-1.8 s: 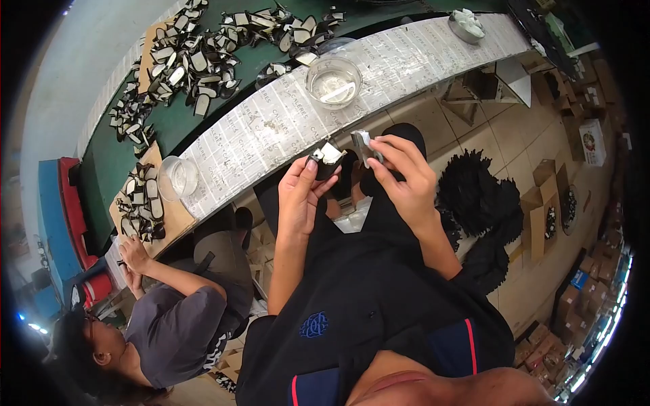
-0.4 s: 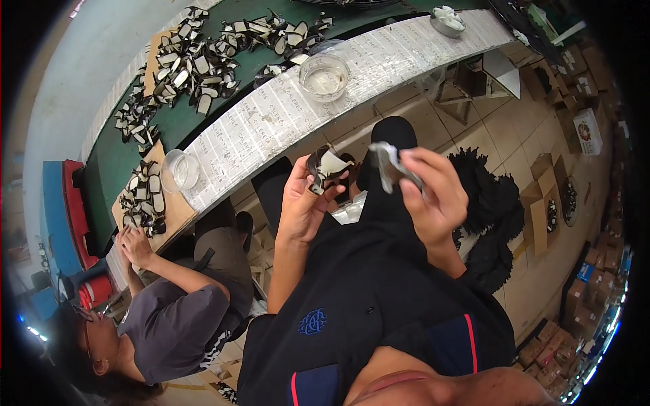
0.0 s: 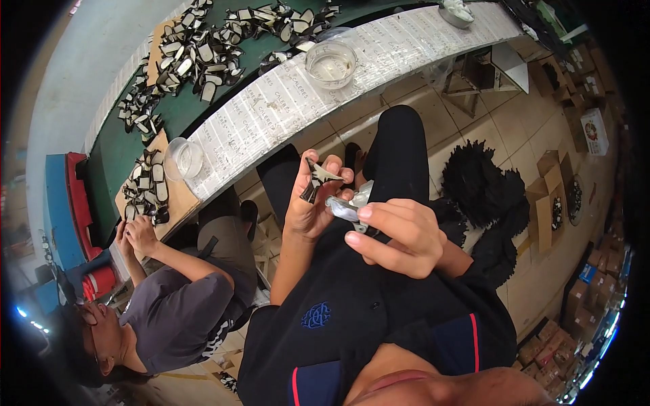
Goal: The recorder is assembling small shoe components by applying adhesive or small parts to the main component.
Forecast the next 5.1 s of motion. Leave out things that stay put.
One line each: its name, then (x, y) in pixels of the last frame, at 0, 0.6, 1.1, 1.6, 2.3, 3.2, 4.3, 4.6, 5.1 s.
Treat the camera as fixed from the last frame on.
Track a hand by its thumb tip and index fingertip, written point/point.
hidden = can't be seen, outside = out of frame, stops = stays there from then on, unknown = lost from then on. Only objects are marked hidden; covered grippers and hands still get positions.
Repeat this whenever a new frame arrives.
metal clip applicator with white pad: (348, 212) (316, 181) (364, 167) (382, 167) (389, 162) (390, 158) (398, 147) stops
small black and cream shoe piece: (320, 180) (318, 164) (208, 136) hidden hidden hidden hidden hidden hidden
small black and cream shoe piece: hidden hidden hidden hidden hidden hidden hidden (199, 64) (214, 63)
left hand: (309, 192)/(311, 155) (296, 174)/(300, 151) (204, 146)/(190, 131) unknown
right hand: (365, 238)/(355, 235) (338, 209)/(317, 207) (380, 180)/(375, 170) (389, 164)/(384, 160) (399, 157)/(392, 153) (401, 152)/(393, 148) (411, 145)/(405, 139) stops

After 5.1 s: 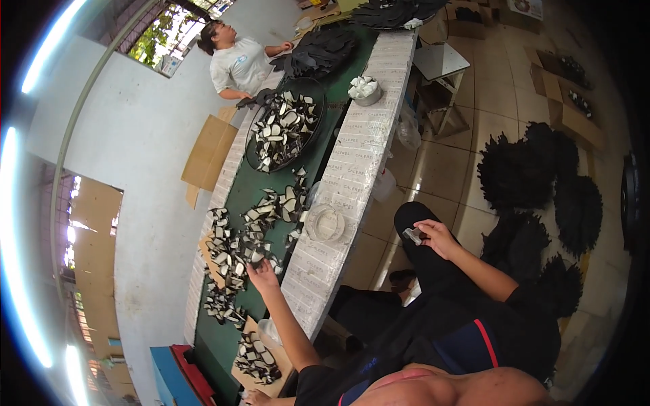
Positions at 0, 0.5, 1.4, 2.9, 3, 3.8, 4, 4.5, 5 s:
metal clip applicator with white pad: (414, 235) (367, 232) (341, 294) (344, 271) (344, 271) (348, 270) (351, 276) (349, 289) (350, 284)
small black and cream shoe piece: (257, 259) (331, 275) (342, 289) (350, 284) (350, 284) (354, 285) (351, 286) stops
left hand: (245, 264)/(251, 259) (325, 286)/(327, 277) (341, 299)/(338, 282) (344, 296)/(348, 282) (343, 297)/(348, 283) (347, 295)/(350, 282) (342, 296)/(348, 283) stops
right hand: (422, 226)/(416, 226) (385, 238)/(379, 228) (361, 298)/(343, 297) (359, 276)/(346, 269) (359, 276)/(346, 269) (363, 276)/(350, 269) (364, 277)/(352, 270) (362, 295)/(351, 286) (364, 288)/(354, 280)

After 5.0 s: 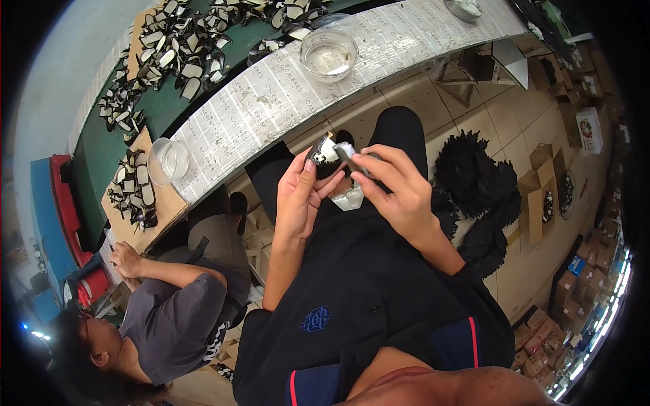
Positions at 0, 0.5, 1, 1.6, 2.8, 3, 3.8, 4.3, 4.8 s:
metal clip applicator with white pad: (347, 156) (382, 135) (409, 154) (342, 186) (384, 151) (390, 151) (384, 147) stops
small black and cream shoe piece: (325, 155) (328, 156) (296, 192) (326, 166) hidden hidden hidden hidden hidden
small black and cream shoe piece: hidden hidden hidden hidden hidden hidden hidden (169, 57) (256, 95)
left hand: (308, 161)/(323, 147) (308, 161)/(324, 145) (298, 200)/(306, 159) (316, 174)/(317, 146) unknown
right hand: (361, 174)/(362, 156) (390, 153)/(395, 135) (432, 167)/(435, 144) (360, 210)/(358, 192) (392, 149)/(389, 144) (398, 149)/(393, 144) (395, 146)/(390, 141) (395, 145)/(391, 140) (399, 145)/(395, 139)

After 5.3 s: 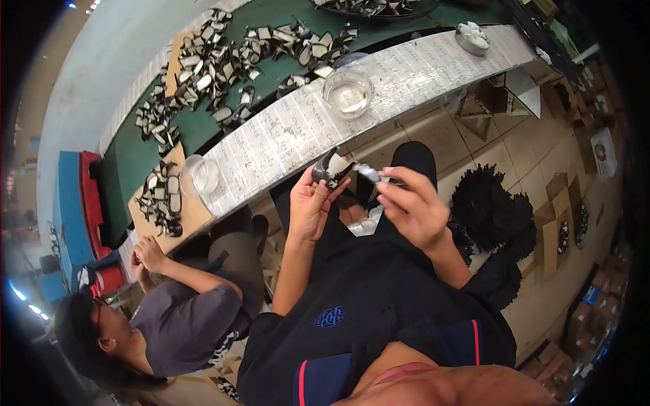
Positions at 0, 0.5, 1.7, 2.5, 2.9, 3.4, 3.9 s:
metal clip applicator with white pad: (369, 176) (345, 199) (360, 184) (362, 199) (366, 191) (361, 193) (370, 187)
small black and cream shoe piece: (333, 168) (341, 187) (348, 192) stops
left hand: (324, 181)/(327, 158) (335, 202)/(338, 178) (345, 205)/(346, 183) (332, 198)/(347, 183) (333, 197)/(345, 182) (334, 191)/(347, 179) (335, 191)/(348, 179)
right hand: (384, 197)/(385, 183) (361, 216)/(353, 208) (373, 202)/(368, 189) (371, 216)/(373, 198) (374, 210)/(375, 195) (371, 209)/(372, 194) (382, 203)/(384, 188)

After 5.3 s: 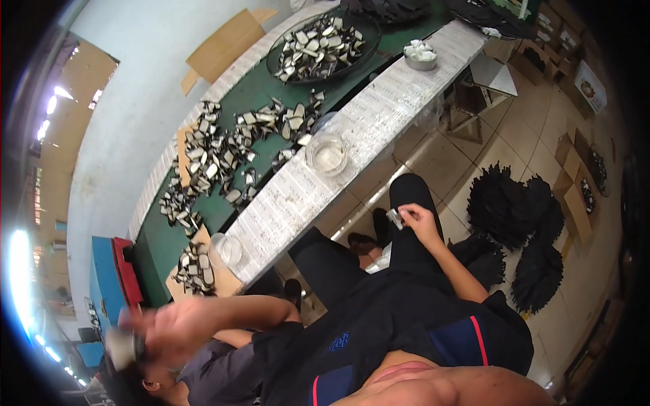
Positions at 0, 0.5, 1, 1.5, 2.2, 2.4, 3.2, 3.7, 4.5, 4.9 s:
metal clip applicator with white pad: (396, 217) (390, 216) (391, 217) (389, 216) (392, 215) (394, 217) (373, 199) (355, 209) (359, 212) (359, 229)
small black and cream shoe piece: (124, 348) (119, 12) hidden hidden hidden hidden hidden hidden hidden hidden
small black and cream shoe piece: hidden hidden hidden hidden (196, 197) (210, 186) (332, 241) (328, 238) (323, 236) (323, 237)
left hand: (151, 353)/(147, 354) (137, 76)/(86, 68) (235, 181)/(219, 181) (227, 197)/(216, 190) (202, 199)/(192, 197) (209, 189)/(201, 185) (318, 233)/(328, 225) (313, 239)/(324, 226) (318, 244)/(320, 237) (318, 247)/(321, 237)
right hand: (394, 214)/(391, 212) (396, 213)/(394, 209) (393, 212)/(391, 210) (395, 211)/(393, 209) (396, 208)/(392, 205) (401, 210)/(397, 207) (383, 195)/(380, 188) (366, 215)/(363, 204) (370, 218)/(368, 206) (374, 227)/(367, 217)

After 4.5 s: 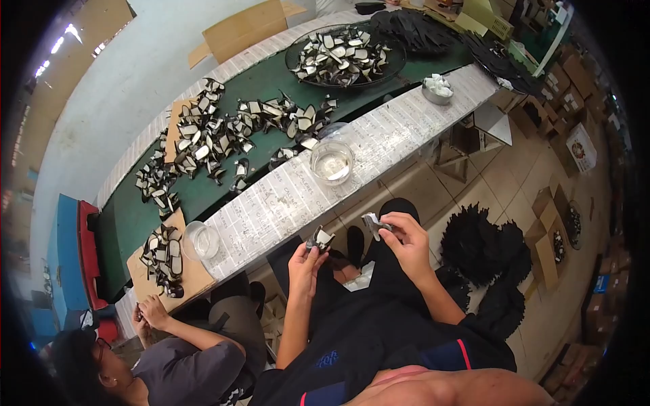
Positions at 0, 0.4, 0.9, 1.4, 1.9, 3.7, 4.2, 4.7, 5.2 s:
metal clip applicator with white pad: (374, 224) (368, 241) (373, 242) (374, 234) (335, 265) (356, 231) (349, 246) (362, 232) (366, 230)
small black and cream shoe piece: (321, 241) (323, 241) (323, 247) (326, 248) (329, 255) (338, 246) stops
left hand: (315, 247)/(318, 241) (317, 251)/(320, 242) (316, 258)/(319, 249) (317, 253)/(324, 241) (319, 261)/(321, 252) (333, 254)/(333, 246) (327, 252)/(333, 248) stops
right hand: (382, 233)/(384, 221) (385, 242)/(378, 231) (390, 248)/(393, 245) (388, 254)/(398, 248) (354, 281)/(346, 271) (368, 247)/(365, 234) (362, 257)/(361, 242) (370, 249)/(371, 234) (374, 245)/(376, 232)

